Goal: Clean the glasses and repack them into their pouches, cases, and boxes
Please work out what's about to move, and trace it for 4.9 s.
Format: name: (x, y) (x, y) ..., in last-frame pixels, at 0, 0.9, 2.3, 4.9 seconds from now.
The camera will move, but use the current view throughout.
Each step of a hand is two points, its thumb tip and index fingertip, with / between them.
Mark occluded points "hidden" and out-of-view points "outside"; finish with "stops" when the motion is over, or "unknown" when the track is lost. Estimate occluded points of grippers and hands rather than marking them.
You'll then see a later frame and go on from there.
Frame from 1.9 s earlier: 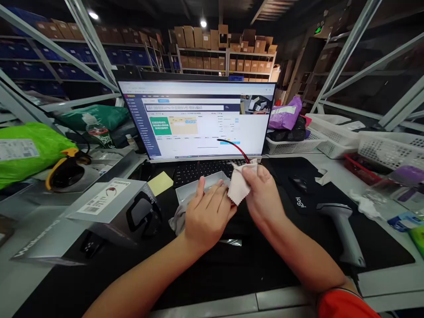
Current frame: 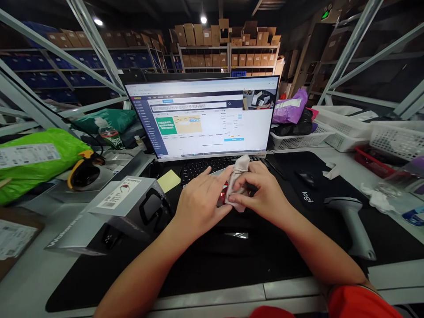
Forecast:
red sunglasses: (224, 193) (229, 194) (231, 172) (199, 154)
beige cleaning cloth: (237, 181) (246, 194) (232, 185) (265, 192)
left hand: (230, 197)/(233, 169) (227, 196)/(233, 181) (219, 186)/(221, 170) (205, 162)/(199, 153)
right hand: (229, 197)/(237, 192) (234, 201)/(245, 198) (222, 186)/(223, 180) unknown

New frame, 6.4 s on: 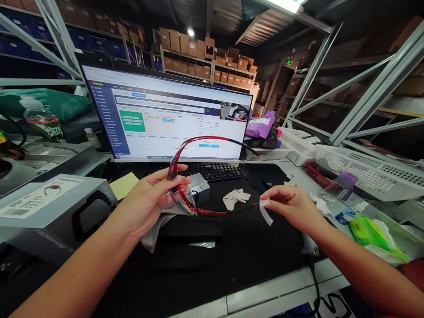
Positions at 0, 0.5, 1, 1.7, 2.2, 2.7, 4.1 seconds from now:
red sunglasses: (180, 172) (184, 175) (190, 180) (188, 181) (187, 184) (189, 187) (189, 190)
narrow white temple sleeve: (266, 211) (251, 239) (253, 231) (252, 221) (250, 227) (248, 223) (249, 228)
left hand: (186, 178)/(185, 168) (188, 179)/(186, 168) (196, 188)/(193, 173) (192, 192)/(189, 177) (190, 195)/(189, 180) (190, 197)/(189, 181) (190, 201)/(190, 182)
right hand: (261, 204)/(260, 201) (249, 210)/(251, 197) (249, 219)/(250, 201) (251, 219)/(245, 203) (252, 224)/(242, 198) (250, 221)/(241, 199) (253, 225)/(244, 209)

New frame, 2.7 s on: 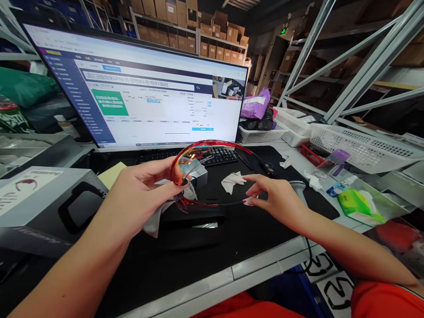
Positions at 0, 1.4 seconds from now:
right hand: (250, 200)/(240, 180) (253, 204)/(244, 190)

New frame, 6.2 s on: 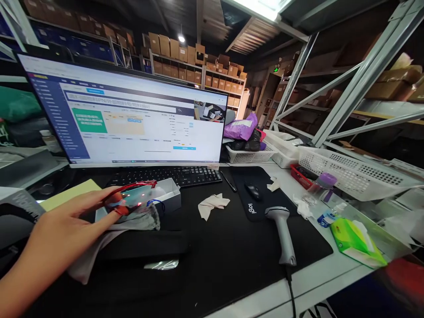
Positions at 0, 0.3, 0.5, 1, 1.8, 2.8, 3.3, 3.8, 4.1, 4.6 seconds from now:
red sunglasses: (134, 197) (130, 199) (130, 198) (123, 183) (110, 205) (146, 163) (176, 150) (179, 145) (178, 148) (175, 151)
narrow white temple sleeve: (154, 195) (150, 196) (152, 194) (138, 189) (117, 212) (145, 171) (178, 154) (180, 152) (179, 154) (179, 157)
white translucent protective bag: hidden hidden hidden (259, 185) (138, 256) (163, 219) (132, 210) (139, 200) (146, 204) (134, 217)
left hand: (121, 208)/(116, 192) (118, 208)/(116, 193) (119, 206)/(118, 194) (111, 198)/(114, 178) (98, 220)/(116, 193) (141, 204)/(153, 198) (97, 169)/(101, 173) (111, 176)/(113, 181) (111, 185)/(109, 194) (120, 219)/(145, 212)

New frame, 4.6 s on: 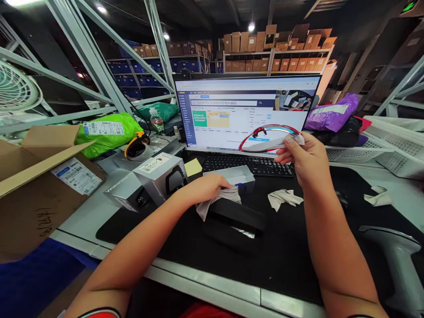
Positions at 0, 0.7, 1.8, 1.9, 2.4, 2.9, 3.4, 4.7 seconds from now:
red sunglasses: (268, 139) (274, 135) (264, 143) (263, 142) (259, 148) (257, 150) (236, 162) (229, 169)
narrow white temple sleeve: (270, 144) (275, 140) (265, 149) (265, 148) (260, 154) (258, 156) (237, 167) (230, 169)
white translucent protective bag: (226, 187) hidden (217, 197) (214, 193) (218, 192) (217, 182) (209, 182) (203, 184)
left hand: (219, 186)/(232, 186) (226, 191)/(222, 189) (222, 214)/(221, 203) (225, 213)/(229, 207) (226, 207)/(228, 202) (219, 192)/(225, 192) (209, 187)/(205, 190) (202, 182)/(205, 189)
right hand: (283, 136)/(283, 142) (289, 131)/(286, 137) (275, 141)/(274, 144) (274, 142)/(274, 145) (271, 145)/(269, 149) (270, 148)/(271, 151) (249, 158)/(251, 164) (239, 165)/(239, 165)

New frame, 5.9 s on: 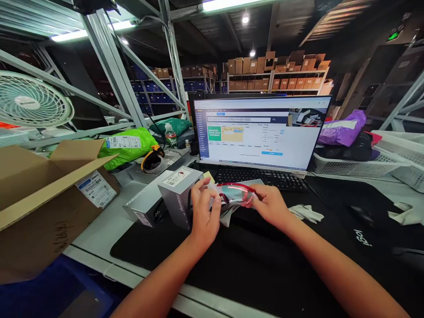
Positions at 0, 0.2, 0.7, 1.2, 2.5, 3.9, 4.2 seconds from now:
red sunglasses: (236, 193) (235, 198) (238, 204) (233, 209) (290, 158) (309, 153) (297, 160)
white translucent protective bag: (219, 196) (217, 190) (228, 203) (223, 201) (290, 159) (309, 154) (299, 161)
grey drawstring pouch: (228, 215) (228, 215) hidden hidden (259, 195) (244, 196) (238, 203)
left hand: (216, 197)/(220, 199) (213, 193)/(217, 198) (223, 202)/(226, 208) (226, 210)/(230, 212) (238, 194)/(243, 195) (237, 191)/(245, 190) (233, 196)/(236, 190)
right hand: (244, 196)/(241, 197) (254, 200)/(244, 198) (253, 201)/(243, 200) (240, 204)/(234, 204) (309, 166)/(300, 164) (321, 159)/(316, 152) (319, 166)/(314, 152)

